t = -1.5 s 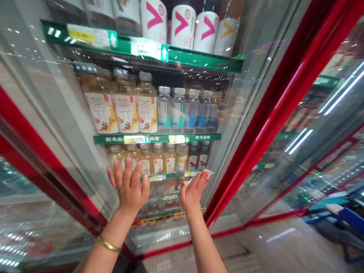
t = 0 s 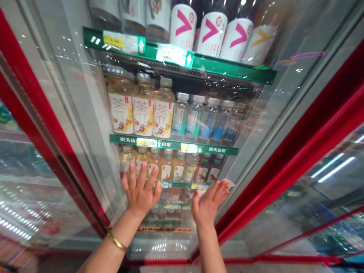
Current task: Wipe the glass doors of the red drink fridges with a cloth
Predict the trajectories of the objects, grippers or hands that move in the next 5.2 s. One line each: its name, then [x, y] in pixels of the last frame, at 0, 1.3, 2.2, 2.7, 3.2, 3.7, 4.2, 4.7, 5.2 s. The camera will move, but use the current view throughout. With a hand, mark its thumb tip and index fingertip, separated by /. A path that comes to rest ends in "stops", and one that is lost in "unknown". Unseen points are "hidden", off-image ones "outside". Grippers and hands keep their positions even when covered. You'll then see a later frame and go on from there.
white wiping cloth: [225, 184] [196, 143] [160, 151] [123, 171] [115, 173] [124, 181] [155, 206] [142, 228] [127, 228]
left hand: [158, 177]/[156, 166] [145, 184]/[137, 174] [129, 205]/[112, 192] [103, 226]/[83, 212] [144, 187]/[129, 172] [143, 191]/[132, 183] [160, 216]/[162, 209] [156, 227]/[152, 225] [143, 223]/[130, 226]
right hand: [198, 187]/[218, 179] [169, 162]/[176, 144] [138, 171]/[125, 155] [125, 192]/[103, 182] [139, 192]/[120, 183] [172, 196]/[171, 185] [176, 210]/[174, 209] [172, 226]/[169, 226] [182, 227]/[182, 226]

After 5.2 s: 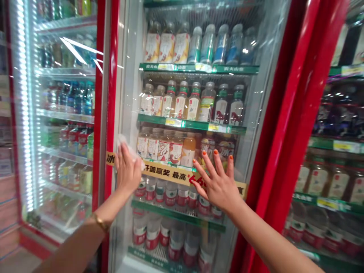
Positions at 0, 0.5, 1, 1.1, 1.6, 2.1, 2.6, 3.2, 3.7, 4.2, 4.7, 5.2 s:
white wiping cloth: [126, 149] [120, 150] [150, 132] [173, 146] [200, 149] [209, 156] [204, 164] [178, 178] [160, 169] [137, 163] [131, 165] [113, 153]
left hand: [143, 162]/[130, 146] [145, 157]/[127, 141] [163, 153]/[156, 132] [181, 170]/[182, 150] [198, 171]/[210, 156] [208, 178]/[224, 167] [200, 184]/[214, 173] [180, 198]/[188, 184] [164, 187]/[167, 171] [149, 178]/[142, 162] [145, 175]/[135, 160] [135, 166]/[125, 150]
right hand: [193, 181]/[193, 161] [192, 184]/[192, 163] [194, 179]/[197, 160] [195, 182]/[200, 160] [205, 187]/[218, 167] [207, 186]/[228, 169] [208, 185]/[219, 168] unknown

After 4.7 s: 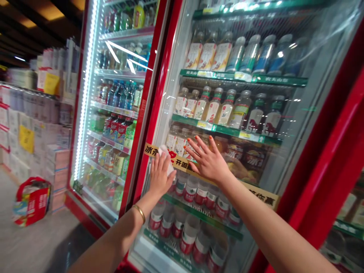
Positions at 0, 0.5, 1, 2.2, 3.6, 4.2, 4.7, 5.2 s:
white wiping cloth: [165, 157] [153, 144] [163, 142] [208, 167] [194, 180] [157, 179] [184, 183] [199, 186]
left hand: [175, 168]/[169, 153] [167, 158]/[162, 143] [175, 160]/[171, 144] [210, 183]/[222, 171] [193, 195]/[197, 179] [168, 191]/[165, 176] [189, 197]/[195, 183] [199, 207]/[212, 194]
right hand: [189, 162]/[183, 147] [199, 182]/[198, 166] [199, 183]/[199, 166] [228, 192]/[233, 175] [229, 194]/[239, 180] [230, 205]/[235, 190] [229, 214]/[238, 201] [220, 214]/[238, 201]

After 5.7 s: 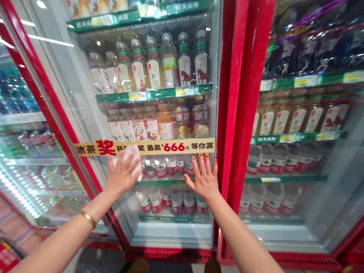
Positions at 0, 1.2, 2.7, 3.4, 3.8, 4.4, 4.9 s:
white wiping cloth: [131, 158] [96, 132] [141, 108] [173, 133] [189, 134] [135, 150] [98, 145]
left hand: [141, 167]/[142, 155] [118, 145]/[101, 130] [158, 131]/[148, 110] [174, 153]/[183, 138] [185, 156]/[197, 143] [144, 163]/[140, 147] [124, 156]/[108, 139]
right hand: [186, 173]/[193, 157] [166, 152]/[159, 133] [180, 152]/[181, 131] [185, 153]/[195, 133] [186, 155]/[196, 135] [185, 154]/[187, 136] [185, 155]/[187, 136]

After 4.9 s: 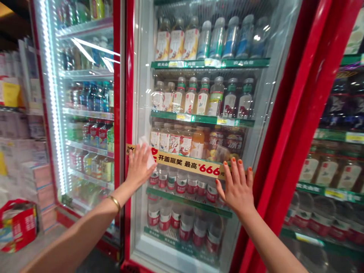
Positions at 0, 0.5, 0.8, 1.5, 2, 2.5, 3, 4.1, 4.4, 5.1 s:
white wiping cloth: [144, 149] [152, 152] [164, 152] [146, 136] [173, 134] [192, 125] [192, 128] [157, 156] [146, 178] [162, 162]
left hand: [159, 162]/[153, 146] [161, 165]/[159, 148] [168, 167]/[168, 152] [159, 151]/[156, 135] [178, 153]/[182, 138] [196, 148]/[202, 131] [194, 150]/[201, 134] [167, 174]/[162, 159] [159, 187]/[152, 174] [174, 177]/[167, 161]
right hand: [216, 178]/[226, 162] [206, 178]/[207, 159] [180, 162]/[176, 146] [193, 166]/[189, 149] [204, 166]/[206, 149] [217, 177]/[221, 162] [216, 177]/[229, 161] [215, 183]/[218, 167] stops

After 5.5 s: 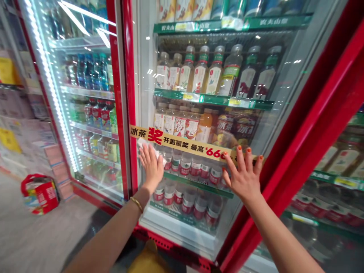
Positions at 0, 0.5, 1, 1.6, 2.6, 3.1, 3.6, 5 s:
white wiping cloth: [147, 149] [186, 142] [199, 140] [181, 145] [188, 122] [154, 106] [166, 112] [151, 129]
left hand: [162, 158]/[150, 145] [193, 159]/[193, 143] [204, 162]/[209, 145] [189, 162]/[186, 145] [196, 144]/[196, 126] [168, 125]/[160, 107] [175, 131]/[174, 114] [168, 144]/[158, 129]
right hand: [223, 168]/[226, 153] [218, 178]/[225, 167] [219, 178]/[232, 167] [220, 179]/[234, 168] [219, 178]/[233, 168] [200, 150]/[195, 134] [187, 147]/[183, 128] [227, 158]/[246, 142]

